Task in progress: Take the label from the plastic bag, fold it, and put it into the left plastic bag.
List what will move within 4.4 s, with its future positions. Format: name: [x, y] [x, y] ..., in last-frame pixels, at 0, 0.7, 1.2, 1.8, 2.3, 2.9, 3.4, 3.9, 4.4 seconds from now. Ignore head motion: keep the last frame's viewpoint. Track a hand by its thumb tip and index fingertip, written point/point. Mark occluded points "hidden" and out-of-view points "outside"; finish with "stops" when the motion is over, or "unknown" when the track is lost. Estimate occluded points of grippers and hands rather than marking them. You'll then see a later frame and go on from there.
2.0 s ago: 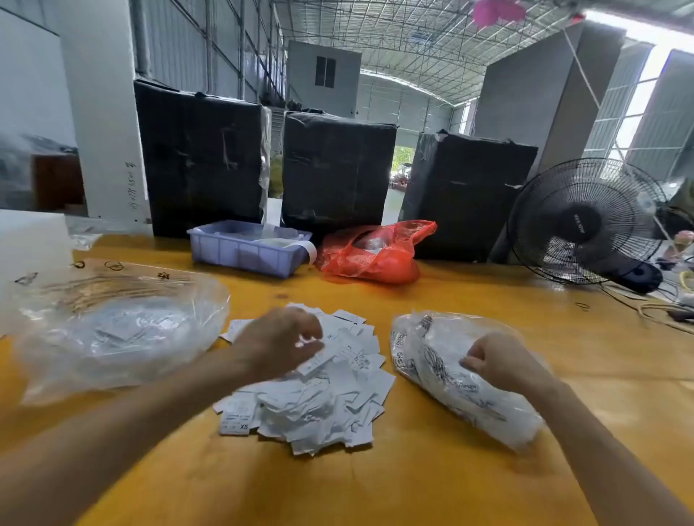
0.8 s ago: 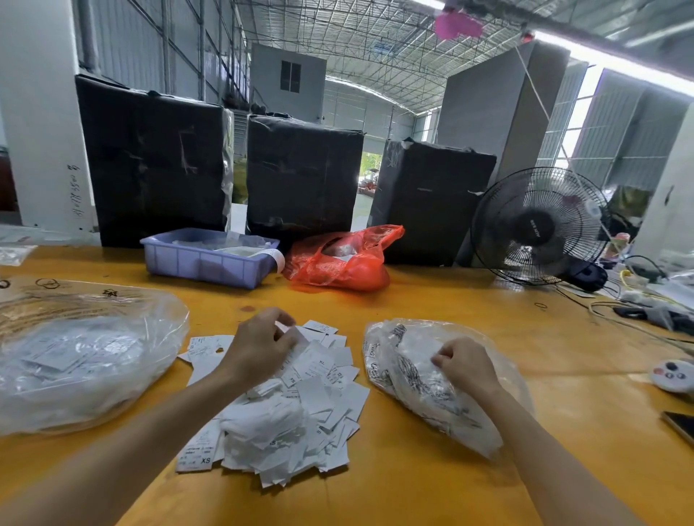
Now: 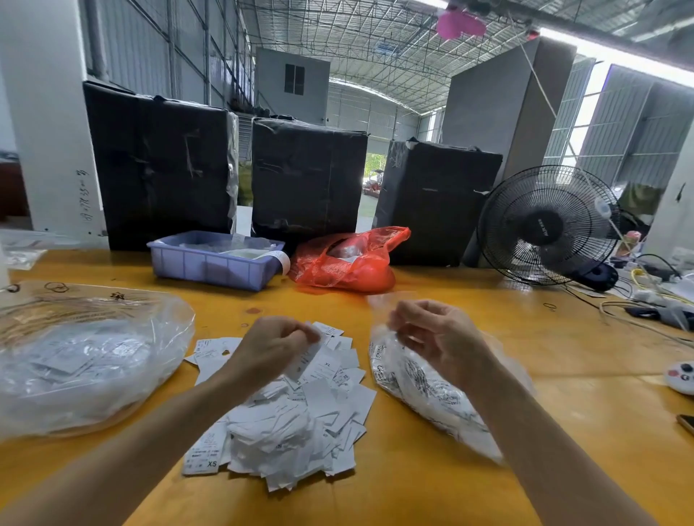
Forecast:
white printed label: [304, 356] [291, 375] [334, 338] [333, 367] [332, 377] [333, 330] [335, 354] [324, 361] [302, 373]
small clear plastic sleeve: [388, 308] [318, 347] [299, 332] hidden hidden [313, 371] [320, 363] [322, 364] [302, 373]
left hand: [310, 331]/[323, 343] [321, 352]/[311, 359] [309, 336]/[300, 346] [313, 381]/[306, 372] [311, 345]/[300, 351] [322, 373]/[321, 373] [322, 364]/[319, 370] [324, 353]/[324, 364] [318, 334]/[321, 355]
right hand: [399, 308]/[396, 313] [320, 328]/[313, 351] [341, 330]/[348, 316] [322, 334]/[321, 348] [322, 351]/[322, 348] [333, 316]/[340, 322] [331, 341]/[338, 343] [338, 341]/[334, 336] [317, 353]/[312, 344]

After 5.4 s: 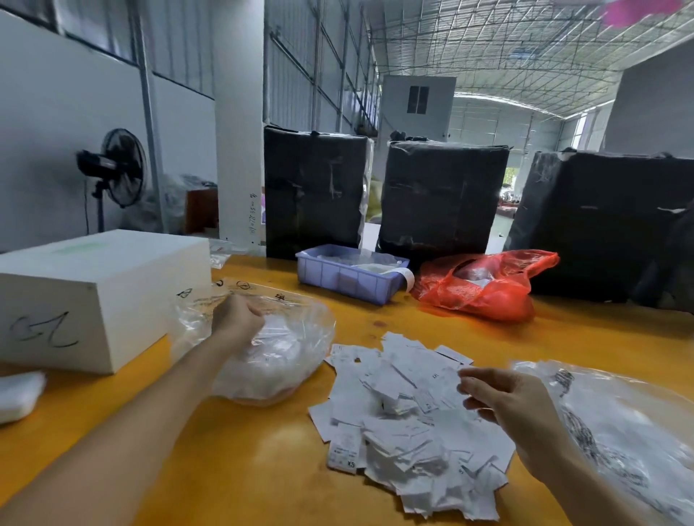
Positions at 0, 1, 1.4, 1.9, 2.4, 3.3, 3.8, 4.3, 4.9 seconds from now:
small clear plastic sleeve: hidden hidden hidden hidden hidden [580, 371] [484, 395] [462, 374] [424, 356]
left hand: [255, 321]/[258, 320] [479, 441]/[457, 387] [470, 442]/[448, 387] [469, 439]/[449, 390] [470, 438]/[449, 394] [481, 373]/[466, 359] [478, 414]/[481, 394] [451, 367]/[446, 372] [420, 347]/[421, 358]
right hand: [461, 381]/[456, 374] [544, 462]/[560, 406] [525, 406]/[538, 377] [509, 403]/[538, 397] [614, 428]/[607, 433] [588, 368]/[596, 372] [495, 390]/[492, 388] [475, 376]/[471, 378] [468, 378]/[471, 378]

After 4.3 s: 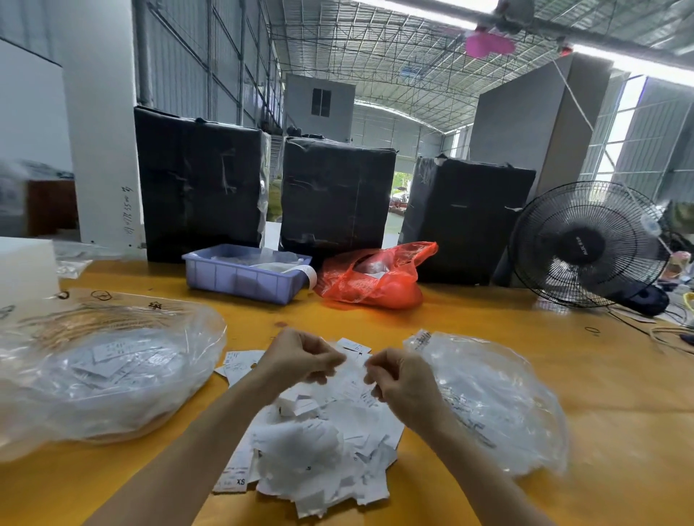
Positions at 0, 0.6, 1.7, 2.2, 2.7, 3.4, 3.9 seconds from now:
white printed label: hidden [356, 369] [359, 365] hidden hidden [363, 345] [361, 359]
small clear plastic sleeve: [355, 363] [320, 351] [344, 368] [325, 337] [346, 361] [339, 370] [338, 369]
left hand: [345, 358]/[339, 364] [317, 343]/[318, 354] [351, 388]/[338, 367] [324, 339]/[323, 345] [348, 354]/[345, 362] [342, 359]/[342, 365] [342, 361]/[343, 364]
right hand: [367, 364]/[363, 366] [362, 367]/[364, 366] [349, 356]/[348, 369] [341, 370]/[342, 380] [339, 360]/[343, 370] [356, 350]/[359, 336] [352, 368]/[354, 354]

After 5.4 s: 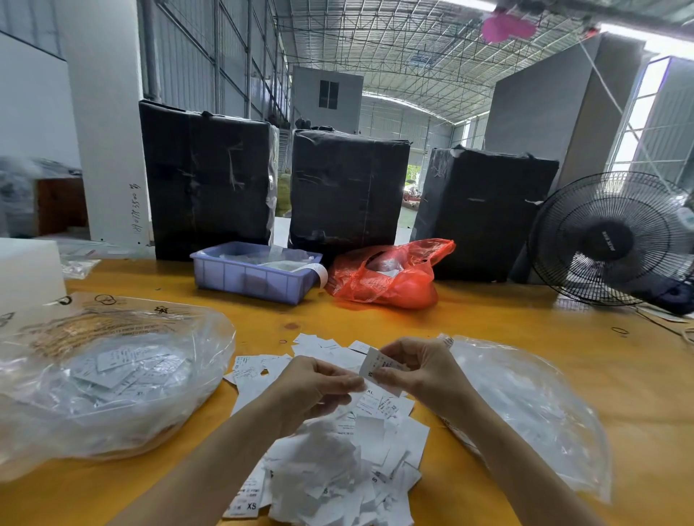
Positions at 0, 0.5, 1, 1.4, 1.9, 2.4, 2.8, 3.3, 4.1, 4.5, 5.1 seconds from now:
white printed label: [380, 369] [382, 369] [374, 402] [359, 383] [345, 380] [350, 379] [370, 395] [365, 379] [182, 324] hidden hidden
small clear plastic sleeve: [359, 388] [360, 389] [369, 401] [359, 383] [345, 380] [350, 379] [370, 395] [365, 379] [182, 324] hidden hidden
left hand: [366, 385]/[364, 387] [367, 385]/[364, 386] [371, 392]/[371, 392] [362, 358]/[366, 372] [356, 342]/[361, 349] [359, 352]/[361, 363] [370, 384]/[371, 389] [368, 378]/[365, 378] [200, 318]/[197, 328] [135, 333]/[126, 324] [372, 356]/[371, 363]
right hand: [373, 374]/[373, 359] [374, 375]/[374, 362] [365, 411]/[366, 376] [366, 375]/[365, 359] [348, 375]/[347, 359] [363, 364]/[363, 359] [371, 366]/[379, 358] [375, 355]/[385, 347] [506, 401]/[511, 405] [488, 407]/[504, 399] [452, 334]/[464, 335]

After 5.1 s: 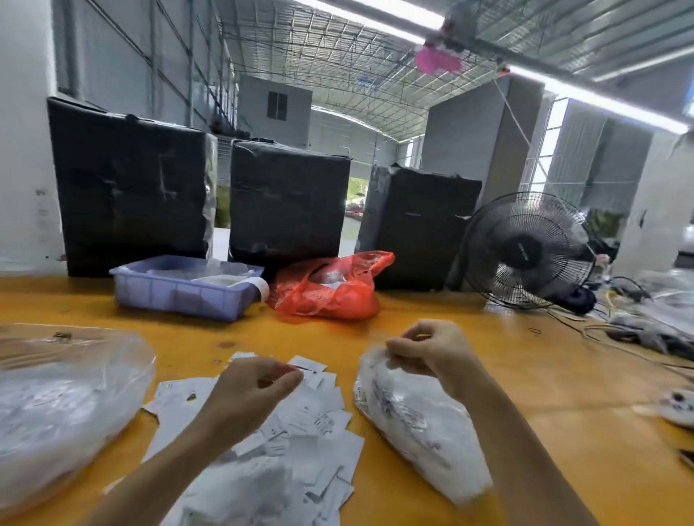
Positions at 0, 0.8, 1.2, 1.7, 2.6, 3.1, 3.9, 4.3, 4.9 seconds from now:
white printed label: hidden hidden hidden hidden [307, 368] [310, 370] [313, 364] [312, 364] [307, 391]
small clear plastic sleeve: [378, 345] [300, 398] [288, 390] [269, 391] [280, 393] [287, 399] [291, 407] [292, 407] [288, 399]
left hand: [303, 371]/[303, 378] [301, 402]/[289, 399] [282, 393]/[281, 387] [269, 385]/[258, 381] [279, 380]/[276, 386] [289, 392]/[287, 393] [296, 399]/[294, 401] [296, 400]/[294, 403] [290, 395]/[288, 395]
right hand: [382, 344]/[394, 345] [296, 387]/[300, 393] [295, 382]/[302, 386] [291, 455]/[298, 437] [310, 377]/[308, 381] [312, 369]/[314, 355] [300, 382]/[305, 367] [297, 381]/[300, 365] [294, 416]/[298, 403]

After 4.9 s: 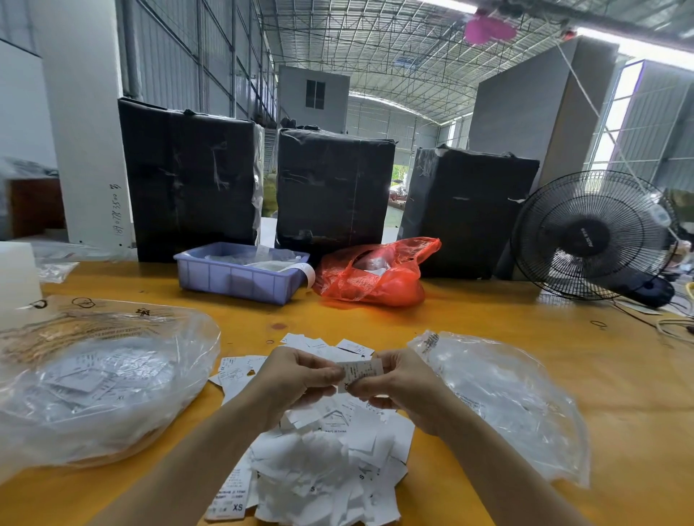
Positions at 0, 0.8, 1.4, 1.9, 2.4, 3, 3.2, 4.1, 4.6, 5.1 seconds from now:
white printed label: [361, 372] [336, 392] [364, 341] [362, 341] [364, 341] [352, 362] [349, 368] [341, 386] [321, 386] [233, 335]
small clear plastic sleeve: [343, 379] [336, 392] [340, 381] [339, 385] [338, 383] [339, 372] [340, 374] [341, 386] [321, 386] [233, 335]
left hand: [344, 375]/[343, 375] [349, 376]/[345, 374] [341, 364]/[345, 369] [348, 364]/[353, 371] [348, 366]/[351, 371] [335, 361]/[339, 364] [334, 364]/[337, 366] [345, 360]/[345, 373] [335, 346]/[338, 353] [249, 317]/[243, 324]
right hand: [349, 396]/[353, 383] [347, 381]/[353, 362] [379, 332]/[378, 324] [378, 335]/[377, 328] [381, 334]/[379, 326] [367, 358]/[365, 353] [365, 364]/[363, 359] [354, 380]/[355, 372] [329, 379]/[330, 365] [350, 371]/[346, 363]

